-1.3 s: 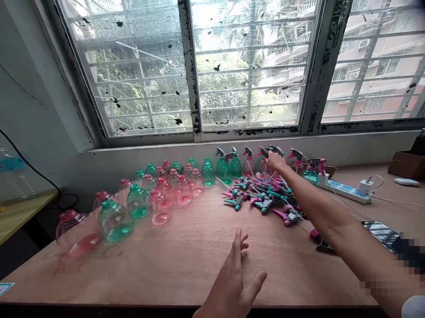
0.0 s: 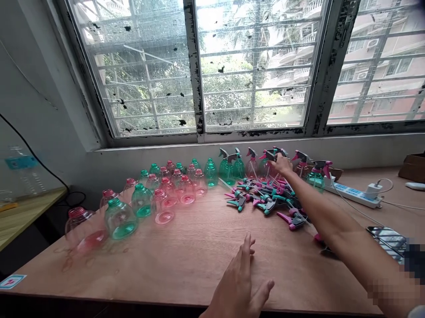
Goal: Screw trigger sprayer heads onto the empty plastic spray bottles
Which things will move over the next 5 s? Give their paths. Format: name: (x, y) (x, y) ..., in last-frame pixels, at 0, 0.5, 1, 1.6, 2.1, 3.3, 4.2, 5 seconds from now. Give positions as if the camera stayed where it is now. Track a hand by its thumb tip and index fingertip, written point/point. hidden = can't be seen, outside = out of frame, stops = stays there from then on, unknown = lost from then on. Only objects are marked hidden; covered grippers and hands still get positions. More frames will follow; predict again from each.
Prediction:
translucent pink bottle: (164, 208) (164, 208) (164, 208) (164, 208) (167, 206) (225, 242) (235, 241) (246, 255)
pink and gray trigger sprayer head: (327, 248) (327, 248) (327, 248) (327, 248) (327, 248) (295, 251) (331, 251) (298, 259)
left hand: (267, 288)/(250, 234) (268, 289)/(251, 234) (269, 288)/(252, 234) (250, 263)/(237, 227) (173, 196)/(161, 189) (231, 255)/(214, 225) (231, 255)/(223, 225) (245, 282)/(222, 223)

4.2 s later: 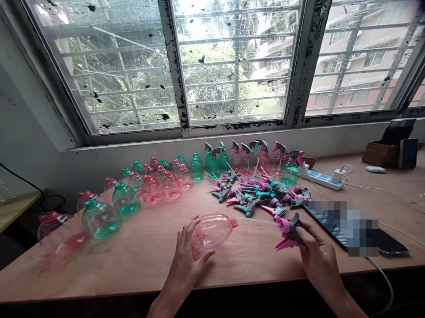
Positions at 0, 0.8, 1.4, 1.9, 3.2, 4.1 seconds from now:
translucent pink bottle: (212, 232) (223, 243) (226, 241) (227, 240) (229, 246) (231, 240)
pink and gray trigger sprayer head: (292, 232) (264, 242) (268, 247) (270, 247) stops
left hand: (209, 245)/(201, 219) (221, 267)/(200, 217) (220, 259)/(212, 222) (218, 258)/(207, 220) (227, 267)/(206, 221) (224, 254)/(208, 217)
right hand: (297, 226)/(290, 221) (253, 242)/(252, 235) (252, 246)/(253, 242) (253, 247)/(255, 240) (255, 249)/(255, 241) (259, 244)/(257, 241)

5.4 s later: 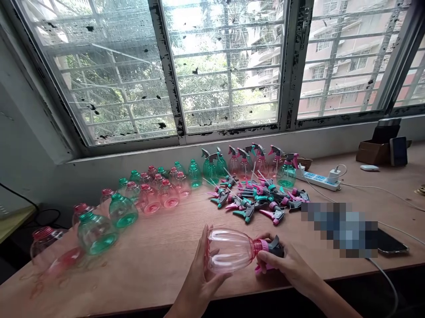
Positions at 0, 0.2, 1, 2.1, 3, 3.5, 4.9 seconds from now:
left hand: (226, 269)/(207, 228) (223, 269)/(204, 229) (223, 267)/(204, 227) (229, 276)/(205, 228) (230, 271)/(209, 227) (226, 274)/(209, 229) (232, 278)/(207, 230)

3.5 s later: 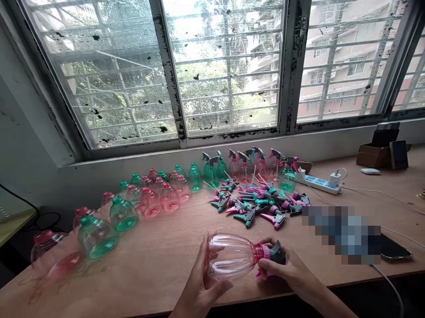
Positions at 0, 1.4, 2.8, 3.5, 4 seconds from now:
translucent pink bottle: (232, 256) (233, 257) (233, 247) stops
left hand: (227, 280)/(210, 233) (233, 284)/(207, 234) (225, 266)/(212, 238) (222, 264)/(214, 246) (221, 265)/(214, 246)
right hand: (259, 260)/(257, 249) (261, 254)/(261, 258) (259, 254)/(258, 253) stops

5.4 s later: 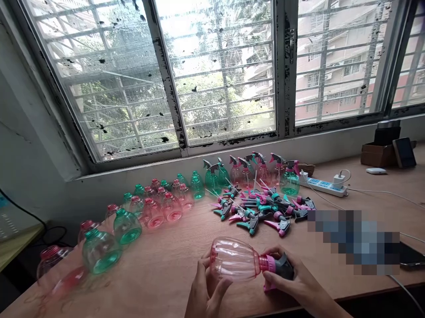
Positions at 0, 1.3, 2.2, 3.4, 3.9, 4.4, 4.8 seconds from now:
left hand: (225, 275)/(219, 259) (233, 282)/(222, 255) (226, 275)/(216, 253) (227, 277)/(220, 259) (228, 276)/(220, 258) (223, 273)/(222, 260) (233, 284)/(219, 251)
right hand: (263, 271)/(263, 263) (264, 267)/(264, 261) (263, 264)/(263, 260) (264, 268)/(264, 260) (264, 267)/(263, 260) (264, 266)/(264, 260) (266, 262)/(266, 256)

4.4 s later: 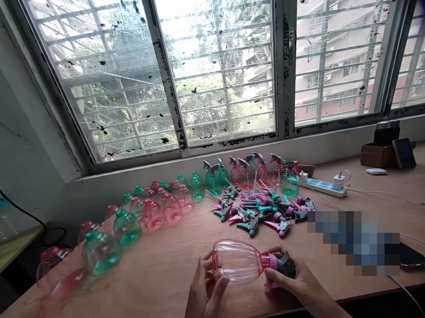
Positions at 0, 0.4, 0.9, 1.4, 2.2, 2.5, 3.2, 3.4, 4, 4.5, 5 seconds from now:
left hand: (223, 274)/(222, 261) (234, 286)/(219, 252) (231, 282)/(219, 256) (227, 277)/(219, 255) (224, 275)/(217, 251) (229, 281)/(218, 254) (225, 279)/(220, 261) (224, 275)/(218, 252) (226, 277)/(215, 249) (227, 278)/(217, 249) (226, 279)/(218, 252)

